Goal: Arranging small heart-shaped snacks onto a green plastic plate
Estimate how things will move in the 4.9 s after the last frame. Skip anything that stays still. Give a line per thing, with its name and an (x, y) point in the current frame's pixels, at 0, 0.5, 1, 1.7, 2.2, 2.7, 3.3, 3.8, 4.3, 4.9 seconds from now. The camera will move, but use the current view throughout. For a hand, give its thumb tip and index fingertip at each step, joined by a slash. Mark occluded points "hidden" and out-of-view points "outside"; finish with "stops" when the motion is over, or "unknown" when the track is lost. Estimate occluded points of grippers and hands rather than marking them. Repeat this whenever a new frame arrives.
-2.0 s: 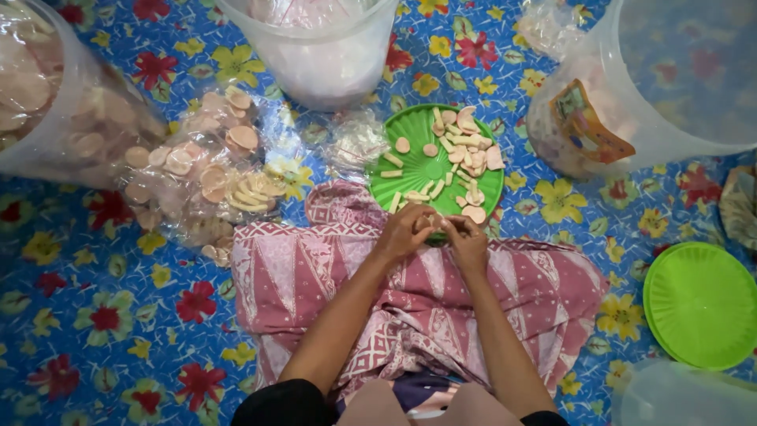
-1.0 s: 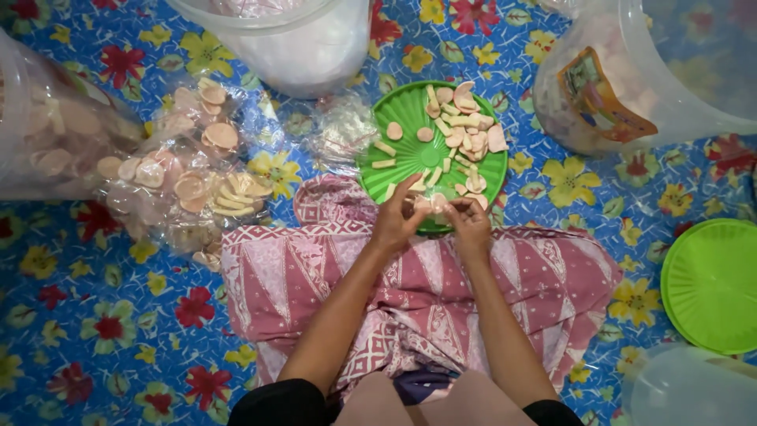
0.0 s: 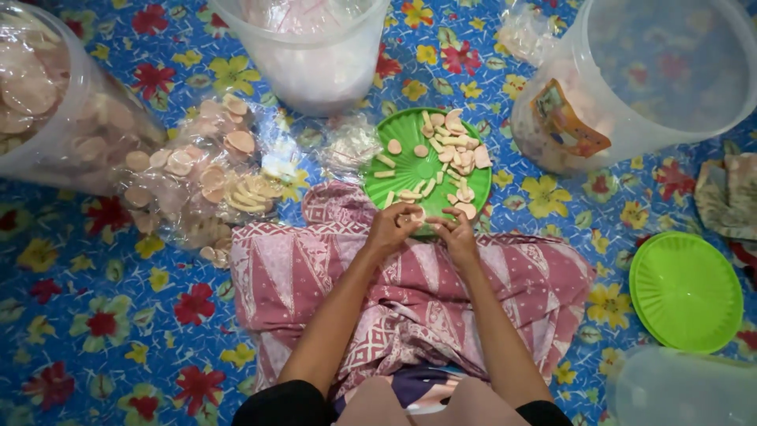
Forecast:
small clear plastic bag: (413, 219) (376, 181) (393, 179) (418, 203) (420, 219) stops
round pink snack slice: (421, 150) (421, 150) (418, 149) (433, 203) (430, 218) (429, 223) hidden hidden hidden hidden
round pink snack slice: (410, 219) (371, 181) (386, 179) hidden hidden hidden hidden hidden hidden hidden
left hand: (422, 223)/(421, 206) (378, 187)/(372, 175) (391, 182)/(387, 173) (410, 198)/(409, 186) (414, 219)/(416, 205) (420, 227)/(420, 208) (421, 220)/(414, 191) (422, 216)/(424, 212) (425, 219)/(423, 216) (421, 208)/(421, 213)
right hand: (433, 226)/(443, 210) (425, 203)/(426, 196) (419, 164)/(415, 147) (441, 202)/(439, 196) (438, 218)/(437, 212) (433, 225)/(439, 216) (439, 221)/(439, 219) (427, 222)/(431, 213) (429, 222)/(429, 224) (430, 222)/(434, 227)

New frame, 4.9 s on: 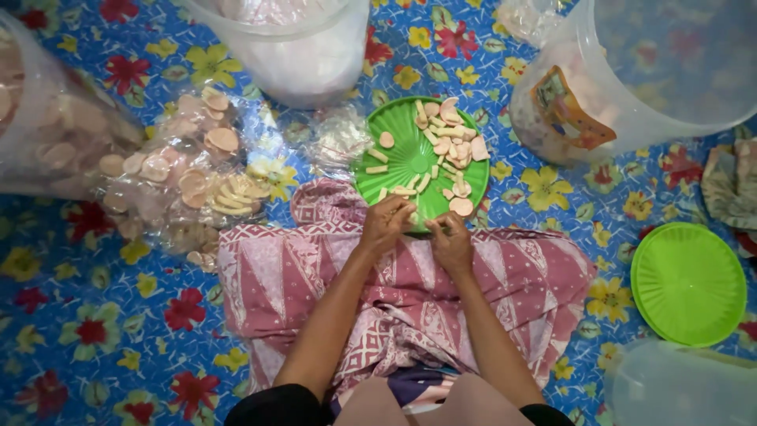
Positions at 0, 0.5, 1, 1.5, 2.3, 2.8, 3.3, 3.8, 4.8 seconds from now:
small clear plastic bag: (418, 220) (336, 165) hidden hidden hidden hidden hidden hidden hidden
small clear plastic bag: hidden hidden hidden hidden (342, 126) (335, 132) (415, 208) (421, 225) (424, 217)
left hand: (417, 208)/(417, 213) (328, 170)/(328, 168) (284, 159)/(271, 155) (364, 140)/(357, 129) (362, 145)/(354, 138) (314, 126)/(311, 127) (410, 201)/(398, 185) (419, 219)/(413, 208) (420, 206)/(419, 201)
right hand: (428, 222)/(432, 226) (439, 216)/(439, 213) (436, 217)/(435, 212) (433, 217)/(432, 212) (432, 216)/(431, 212) (432, 219)/(431, 214) (442, 215)/(434, 210) (432, 224)/(432, 217) (431, 215)/(433, 213)

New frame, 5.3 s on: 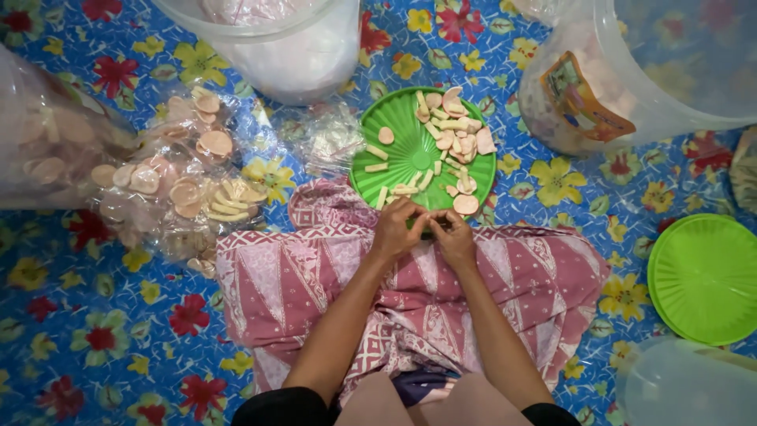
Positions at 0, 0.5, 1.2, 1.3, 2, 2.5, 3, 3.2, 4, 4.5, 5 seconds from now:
small clear plastic bag: (427, 219) (425, 222) (421, 227) (421, 228) (425, 219) (425, 214) (388, 184) (391, 188) (413, 212) (417, 221) (421, 223)
pale yellow snack sticks: hidden hidden hidden hidden hidden hidden (418, 188) (417, 190) (428, 216) (423, 221) (421, 218)
left hand: (428, 216)/(425, 214) (421, 217)/(416, 218) (419, 230)/(414, 228) (415, 228)/(414, 222) (423, 228)/(423, 209) (424, 218)/(423, 209) (388, 185)/(380, 179) (394, 188)/(386, 181) (406, 210)/(403, 201) (405, 221)/(405, 213) (416, 221)/(417, 210)
right hand: (429, 220)/(430, 216) (430, 220)/(433, 216) (430, 233)/(426, 227) (428, 229)/(432, 220) (429, 225)/(431, 218) (431, 219)/(428, 212) (416, 200)/(413, 186) (416, 198)/(414, 192) (432, 223)/(432, 211) stops

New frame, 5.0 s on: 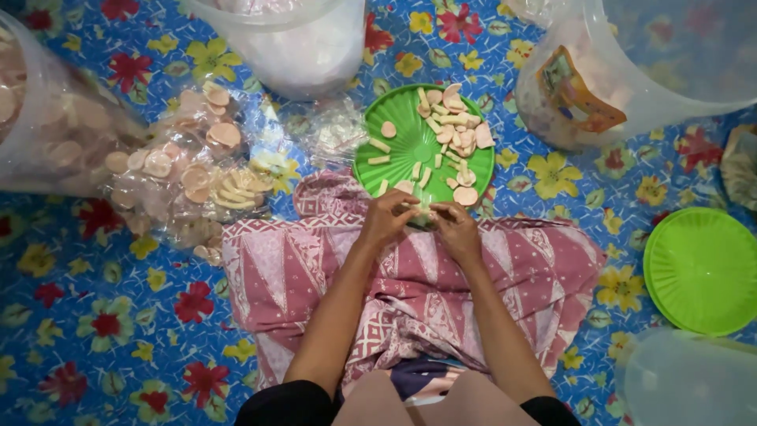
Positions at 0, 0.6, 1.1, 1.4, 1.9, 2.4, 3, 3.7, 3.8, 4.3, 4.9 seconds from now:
small clear plastic bag: (422, 214) (431, 204) (430, 202) (378, 174) (400, 200) (416, 201) (420, 201) (426, 201) (426, 201) (420, 209) (424, 213)
pale yellow snack sticks: (422, 209) (431, 200) (429, 199) (378, 161) hidden hidden hidden hidden hidden hidden hidden
left hand: (418, 212)/(419, 201) (428, 203)/(428, 186) (422, 196)/(422, 184) (379, 179)/(376, 167) (390, 189)/(384, 173) (410, 208)/(406, 181) (417, 205)/(416, 178) (433, 212)/(430, 185) (428, 201)/(428, 184) (425, 213)/(398, 164) (415, 213)/(410, 179)
right hand: (430, 215)/(429, 206) (444, 201)/(447, 198) (443, 201)/(449, 199) (423, 212)/(425, 202) (423, 213)/(423, 202) (432, 210)/(428, 201) (441, 202)/(435, 195) (435, 200)/(435, 193) (432, 202)/(433, 194) (431, 204)/(434, 198) (442, 206)/(445, 201)

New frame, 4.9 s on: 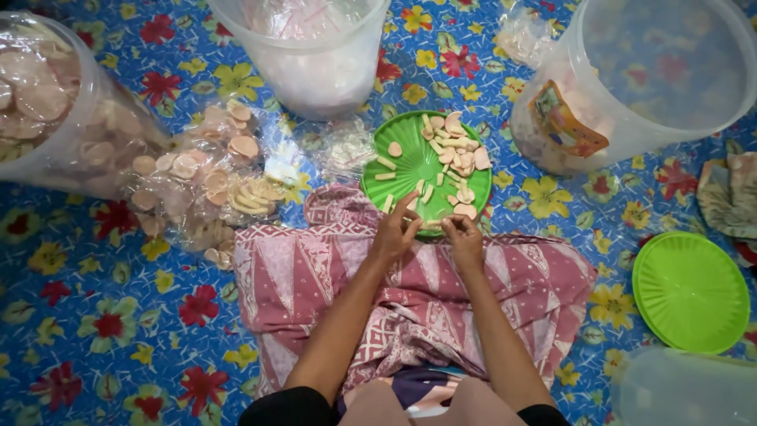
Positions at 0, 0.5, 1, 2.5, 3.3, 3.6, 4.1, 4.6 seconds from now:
small clear plastic bag: (428, 225) (426, 220) (433, 218) (431, 213) (422, 218) (425, 220) (426, 212) (429, 208)
left hand: (421, 222)/(417, 190) (421, 216)/(413, 184) (436, 223)/(432, 196) (419, 214)/(420, 200) (423, 222)/(421, 201) (428, 226)/(425, 203) (428, 214)/(426, 195) (431, 210)/(426, 194)
right hand: (444, 220)/(447, 216) (437, 223)/(450, 213) (443, 216)/(460, 198) (448, 218)/(447, 213) (446, 222)/(442, 218) (443, 220)/(440, 216) (438, 216)/(438, 210) (436, 216)/(437, 207)

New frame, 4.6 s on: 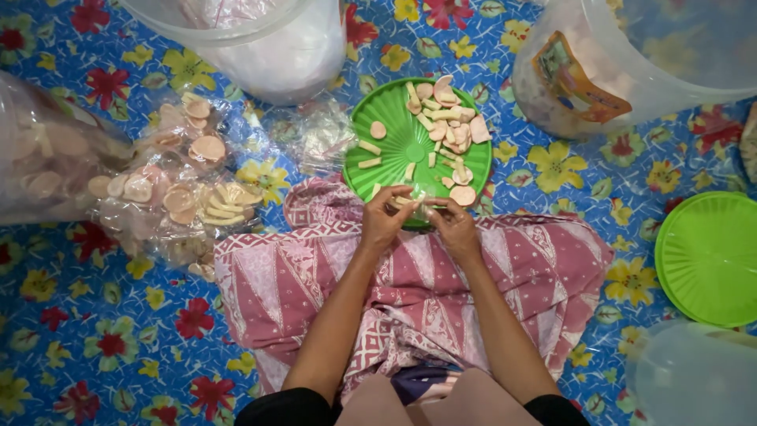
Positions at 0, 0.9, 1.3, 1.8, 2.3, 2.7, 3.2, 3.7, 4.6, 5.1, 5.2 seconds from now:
small clear plastic bag: (418, 202) (421, 223) (416, 228) (403, 205) (411, 202) (413, 200) (414, 205) (411, 214) (419, 218) (420, 213) (420, 210)
pale yellow snack stick: hidden hidden hidden hidden (426, 196) (425, 195) (425, 200) (420, 214) (420, 217) hidden hidden
left hand: (420, 206)/(413, 188) (424, 236)/(421, 214) (416, 228)/(415, 217) (399, 203)/(395, 196) (403, 200)/(400, 193) (403, 198)/(401, 191) (407, 203)/(405, 196) (415, 219)/(407, 201) (413, 228)/(414, 203) (418, 221)/(417, 202) (417, 217)/(417, 201)
right hand: (426, 211)/(427, 199) (436, 228)/(424, 217) (426, 232)/(421, 221) (426, 208)/(420, 197) (426, 202)/(427, 191) (430, 198)/(428, 190) (427, 202)/(426, 195) (423, 218)/(425, 206) (442, 208)/(444, 203) (432, 211)/(447, 196) (432, 214)/(447, 194)

